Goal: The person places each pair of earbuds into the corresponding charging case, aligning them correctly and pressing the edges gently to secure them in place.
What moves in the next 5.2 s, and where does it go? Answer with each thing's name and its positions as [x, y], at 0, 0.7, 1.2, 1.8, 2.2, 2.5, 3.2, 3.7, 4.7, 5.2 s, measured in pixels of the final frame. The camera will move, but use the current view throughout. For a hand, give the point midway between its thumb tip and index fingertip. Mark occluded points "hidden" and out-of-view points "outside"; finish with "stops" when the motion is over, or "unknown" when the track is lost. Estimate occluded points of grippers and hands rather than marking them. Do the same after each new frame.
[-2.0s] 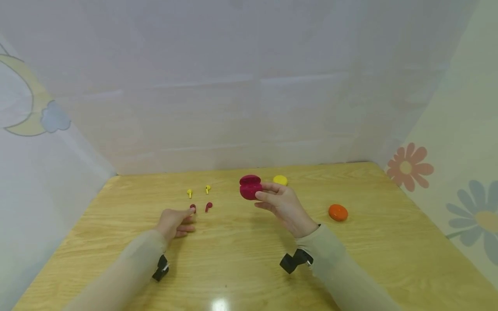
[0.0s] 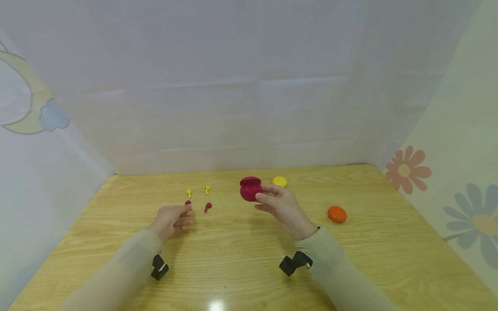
red earbud: [188, 203] [191, 200] [194, 198] [205, 196] [211, 195] [216, 192] [225, 185] [233, 181] [237, 183] hidden
left hand: [195, 208] [197, 205] [201, 203] [214, 203] [220, 202] [225, 199] [236, 191] [244, 189] stops

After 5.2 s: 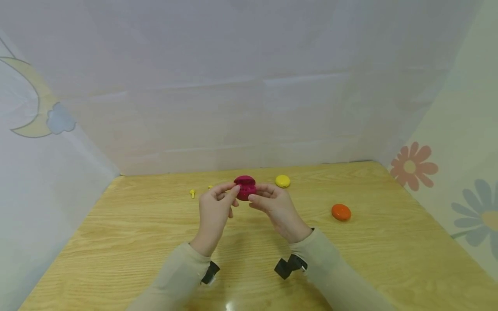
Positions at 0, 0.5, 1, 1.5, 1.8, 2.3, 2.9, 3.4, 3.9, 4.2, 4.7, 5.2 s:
left hand: [243, 186] [230, 189] [221, 194] [215, 198] [215, 202] [213, 206] [212, 210] [214, 209] stops

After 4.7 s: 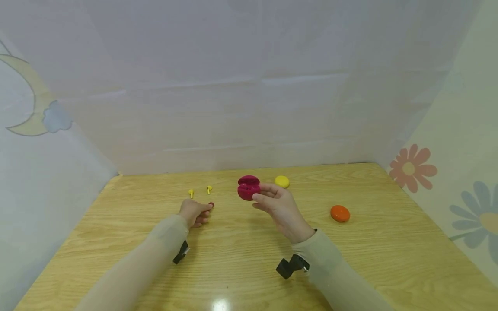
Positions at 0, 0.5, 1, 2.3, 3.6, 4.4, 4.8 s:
red earbud: [212, 205] [211, 205] [208, 203] [208, 200] [218, 196] [226, 194] [232, 193]
left hand: [215, 209] [216, 208] [214, 207] [214, 204] [223, 202] [232, 201] [237, 200]

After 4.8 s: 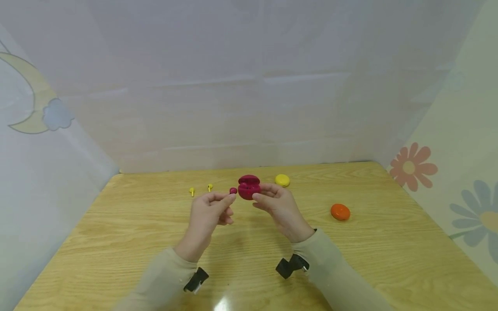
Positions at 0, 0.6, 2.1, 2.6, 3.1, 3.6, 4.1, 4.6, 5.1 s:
red earbud: [233, 191] [239, 187] [247, 183] hidden hidden hidden hidden hidden hidden
left hand: [238, 198] [243, 193] [254, 187] [254, 186] [255, 188] [257, 188] [255, 189] [256, 189] [247, 186]

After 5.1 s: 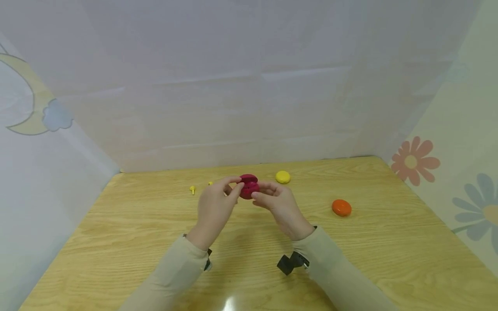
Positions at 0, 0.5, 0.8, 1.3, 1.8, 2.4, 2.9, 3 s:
red charging case: [249, 187] [249, 186] [250, 187] [249, 187] [252, 188] [255, 187] [262, 188] [264, 189]
left hand: [247, 184] [242, 180] [246, 183] [246, 184] [250, 186] [254, 191] [263, 191] [264, 192]
right hand: [258, 190] [260, 189] [260, 190] [261, 190] [261, 190] [265, 188] [274, 187] [276, 188]

